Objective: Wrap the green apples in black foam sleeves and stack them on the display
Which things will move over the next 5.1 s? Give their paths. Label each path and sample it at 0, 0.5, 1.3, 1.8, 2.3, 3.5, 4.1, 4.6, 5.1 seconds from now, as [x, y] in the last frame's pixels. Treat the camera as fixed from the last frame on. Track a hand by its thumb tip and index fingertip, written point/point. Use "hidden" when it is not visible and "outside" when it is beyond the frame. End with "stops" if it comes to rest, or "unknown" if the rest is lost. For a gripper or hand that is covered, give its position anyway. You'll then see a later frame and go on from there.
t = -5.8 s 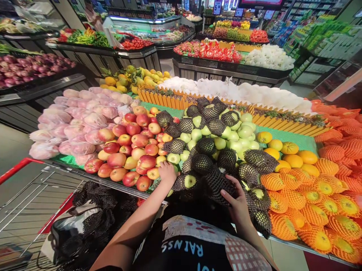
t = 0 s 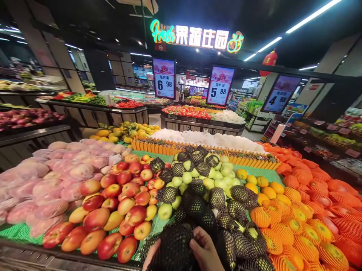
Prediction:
green apple: [174, 249] [174, 261] [134, 203] [164, 197] [165, 184] [162, 185] stops
black foam sleeve: [174, 248] [175, 257] [134, 204] [164, 197] [165, 184] [162, 185] stops
black foam sleeve: hidden hidden hidden hidden hidden hidden hidden outside [179, 222]
right hand: [191, 242]/[193, 241] [188, 235]/[189, 237] [195, 259]/[192, 258] [193, 253]/[191, 256] [198, 250]/[195, 251] [183, 249]/[183, 251] [183, 249]/[183, 252] [199, 220]/[198, 221] [179, 252]/[180, 256]

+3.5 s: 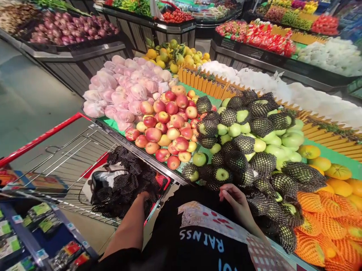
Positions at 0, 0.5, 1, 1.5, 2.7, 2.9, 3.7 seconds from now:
black foam sleeve: hidden hidden [152, 181] [225, 171] [221, 196] [221, 194] [216, 185]
right hand: [223, 191]/[221, 191] [224, 192]/[221, 192] [253, 182]/[249, 181] [222, 194]/[220, 195] [240, 189]/[224, 185] [229, 195]/[221, 186] [226, 195]/[229, 184]

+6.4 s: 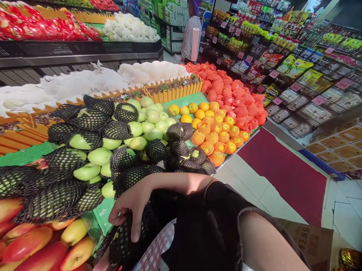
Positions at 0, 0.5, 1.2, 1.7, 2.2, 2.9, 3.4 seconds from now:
green apple: [129, 241] [125, 232] [119, 221] [124, 216] [133, 215] [133, 218] [108, 216]
black foam sleeve: [127, 242] [126, 233] [124, 222] [124, 217] [134, 214] [130, 218] [107, 217]

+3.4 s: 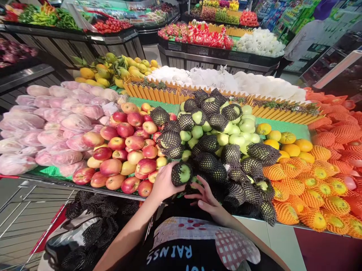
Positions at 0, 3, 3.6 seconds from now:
green apple: [183, 174] [172, 172] [172, 172]
black foam sleeve: [182, 174] [172, 172] [172, 172]

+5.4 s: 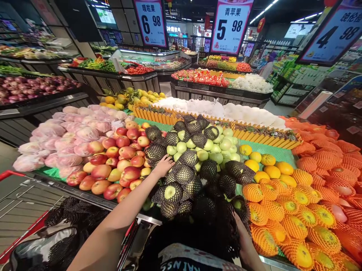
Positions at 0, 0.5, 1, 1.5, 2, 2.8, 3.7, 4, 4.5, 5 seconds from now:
green apple: hidden [169, 166] [160, 162] [154, 162] [165, 169] [199, 192] [200, 205] [205, 223] [204, 200] [202, 195]
black foam sleeve: [226, 228] [223, 224] [224, 222] [213, 213] [213, 205] [202, 221] [205, 223] [209, 228] [203, 201] [201, 196]
left hand: [167, 172]/[175, 165] [164, 172]/[174, 164] [165, 167]/[157, 156] [158, 163]/[151, 158] [155, 168]/[168, 164] [190, 187]/[205, 193] [200, 196]/[211, 209] [200, 236]/[213, 229] [202, 205]/[207, 195] [196, 191]/[197, 184]
right hand: [232, 214]/[226, 211] [228, 210]/[224, 206] [229, 208]/[227, 205] [218, 201]/[215, 201] [217, 216]/[223, 199] [206, 216]/[209, 213] [206, 207]/[208, 205] [201, 205]/[204, 207] [224, 202]/[221, 196] [205, 209]/[210, 189]

